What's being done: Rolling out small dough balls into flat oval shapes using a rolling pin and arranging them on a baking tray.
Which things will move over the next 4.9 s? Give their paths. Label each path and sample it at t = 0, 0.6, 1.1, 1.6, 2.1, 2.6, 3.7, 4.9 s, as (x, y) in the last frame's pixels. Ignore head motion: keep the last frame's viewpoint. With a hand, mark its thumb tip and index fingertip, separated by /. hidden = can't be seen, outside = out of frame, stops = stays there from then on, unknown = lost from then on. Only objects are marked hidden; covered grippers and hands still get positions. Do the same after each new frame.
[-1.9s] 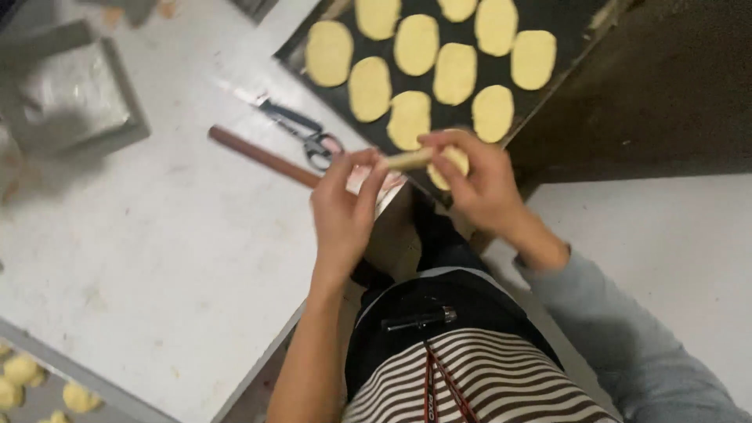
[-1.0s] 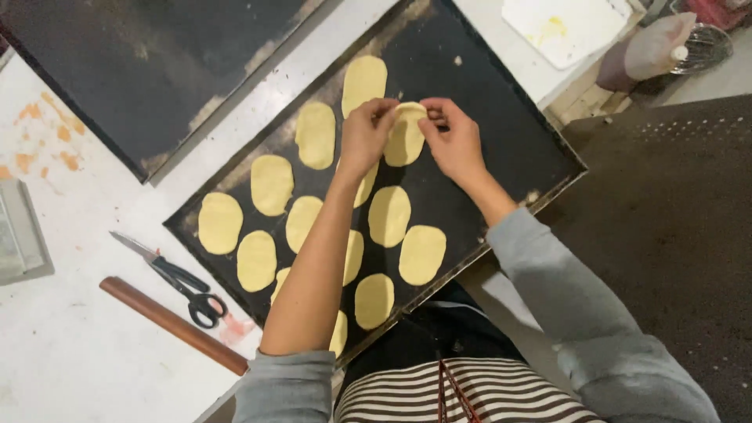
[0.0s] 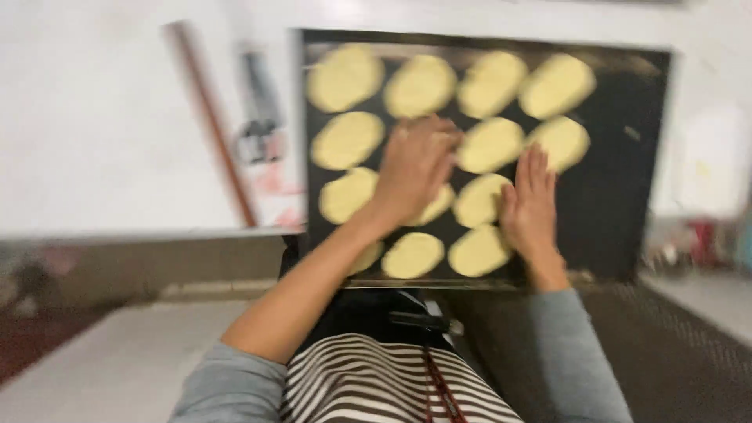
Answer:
piece of yellow dough: hidden outside outside outside (64, 181) (68, 161) (99, 152) (97, 173)
wooden rolling pin: (213, 123) (213, 123) (213, 123) (213, 123) (213, 123) (222, 126) (141, 169) (226, 132)
left hand: (453, 159)/(462, 138) outside outside outside (52, 180)/(60, 165) (110, 194)/(77, 146) (90, 149)/(64, 108) (70, 136)/(67, 135)
right hand: (514, 188)/(532, 151) outside outside (5, 212)/(20, 176) (97, 187)/(108, 167) (210, 173)/(222, 155) (139, 161)/(148, 129) (74, 141)/(91, 138)

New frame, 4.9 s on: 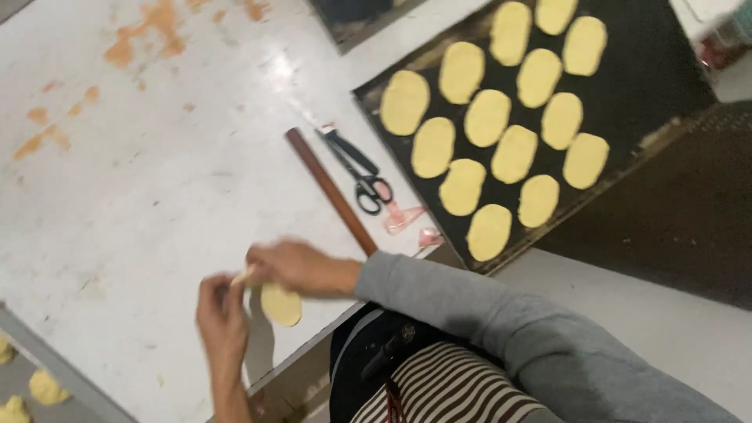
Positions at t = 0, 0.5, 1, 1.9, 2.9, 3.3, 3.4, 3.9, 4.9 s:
flat oval of yellow dough: (584, 46) (584, 46) (584, 46) (584, 46) (562, 60) (606, 47) (612, 44) (586, 43) (579, 39)
piece of yellow dough: (275, 297) (462, 296) (682, 89) (621, 77) (613, 86) stops
left hand: (241, 282)/(237, 284) (446, 306)/(447, 294) (668, 68)/(663, 85) (605, 83)/(593, 87) (568, 33)/(570, 20) (633, 14)/(634, 10) (641, 10)/(642, 5) (606, 8)/(608, 8) (601, 70)/(596, 67)
right hand: (251, 282)/(253, 275) (486, 299)/(478, 294) (703, 92)/(685, 87) (630, 107)/(629, 106) (609, 29)/(615, 22) (669, 20)/(660, 19) (678, 17)/(668, 15) (635, 16)/(638, 11) (626, 75)/(628, 67)

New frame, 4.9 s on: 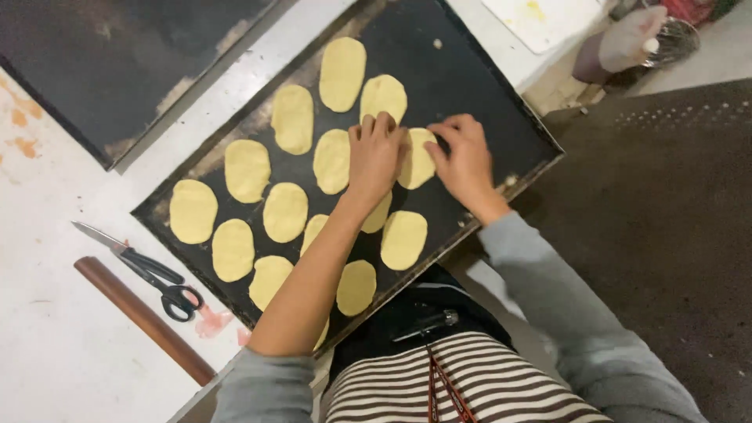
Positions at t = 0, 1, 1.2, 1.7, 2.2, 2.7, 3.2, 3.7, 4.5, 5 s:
left hand: (403, 141)/(398, 138) (394, 120)/(394, 124) (394, 160)/(386, 164) (397, 167)/(391, 169) (412, 201)/(421, 169) (420, 186)/(410, 144) (394, 164)/(394, 144) (423, 188)/(411, 157) outside outside
right hand: (431, 144)/(432, 134) (450, 128)/(446, 125) (423, 165)/(433, 170) (438, 172)/(442, 162) (419, 210)/(414, 186) (425, 158)/(419, 125) (484, 152)/(467, 144) (479, 153)/(469, 142) (144, 410)/(127, 406) outside

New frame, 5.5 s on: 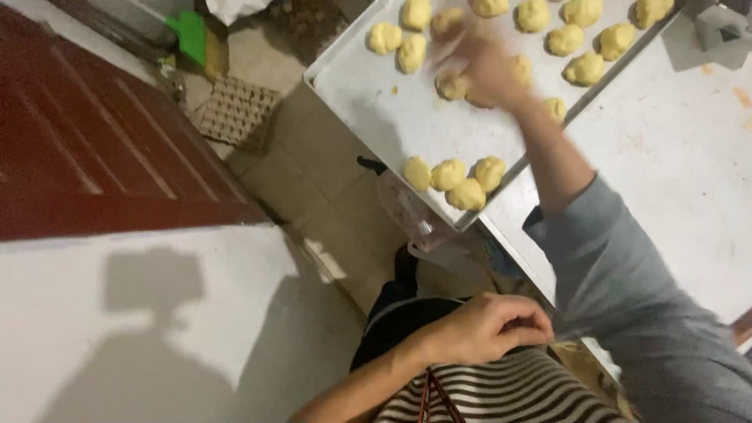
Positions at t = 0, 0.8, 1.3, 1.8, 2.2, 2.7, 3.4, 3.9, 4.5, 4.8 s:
piece of yellow dough: (417, 173) (579, 266) (602, 272) (608, 283) (597, 271) (597, 271) (597, 271) (597, 271) (605, 294) (655, 371)
wooden rolling pin: (743, 327) (743, 327) (743, 327) (720, 331) (661, 286) (682, 254) (592, 317) (710, 335) stops
left hand: (540, 332)/(540, 332) (561, 243)/(559, 239) (635, 277)/(640, 266) (655, 330)/(676, 306) (654, 267)/(669, 246) (650, 234)/(680, 214) (580, 305)/(604, 273) (653, 264)/(660, 251) (693, 290)/(685, 286) (738, 400)/(739, 397)
right hand: (472, 72)/(459, 39) (604, 286)/(617, 241) (648, 291)/(644, 274) (688, 345)/(705, 355) (675, 304)/(690, 287) (701, 283)/(721, 269) (593, 337)/(625, 328) (660, 310)/(682, 301) (660, 293)/(661, 290) outside/(733, 412)

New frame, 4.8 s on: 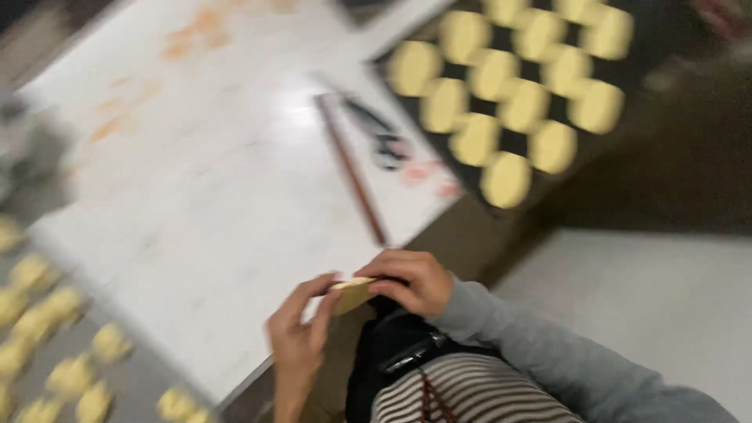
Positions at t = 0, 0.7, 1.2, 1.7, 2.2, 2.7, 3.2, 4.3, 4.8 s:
piece of yellow dough: (351, 294) (673, 66) (645, 69) stops
left hand: (339, 289)/(341, 279) (704, 23)/(695, 41) (668, 22)/(665, 34) (655, 21)/(650, 13) (662, 104)/(658, 68) (600, 159)/(592, 141) (385, 368)/(384, 362) (412, 290)/(411, 283) (393, 224)/(384, 217)
right hand: (371, 288)/(360, 275) (720, 57)/(703, 55) (670, 54)/(668, 46) (674, 41)/(673, 30) (673, 83)/(663, 71) (654, 84)/(626, 109) (464, 317)/(468, 306) (538, 276)/(525, 259) unknown

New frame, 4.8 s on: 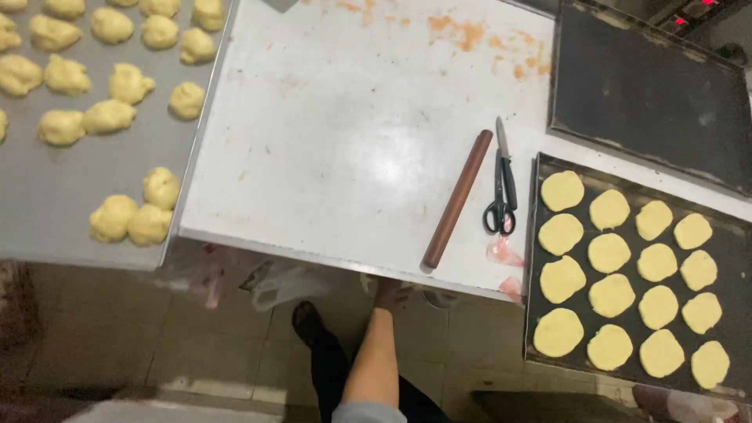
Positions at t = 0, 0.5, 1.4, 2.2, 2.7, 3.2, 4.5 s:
clear plastic tub of chocolate sprinkles: hidden (398, 293) (325, 147) (356, 35) stops
left hand: (405, 274)/(402, 263) (378, 308)/(385, 310) (292, 163)/(302, 178) outside unknown

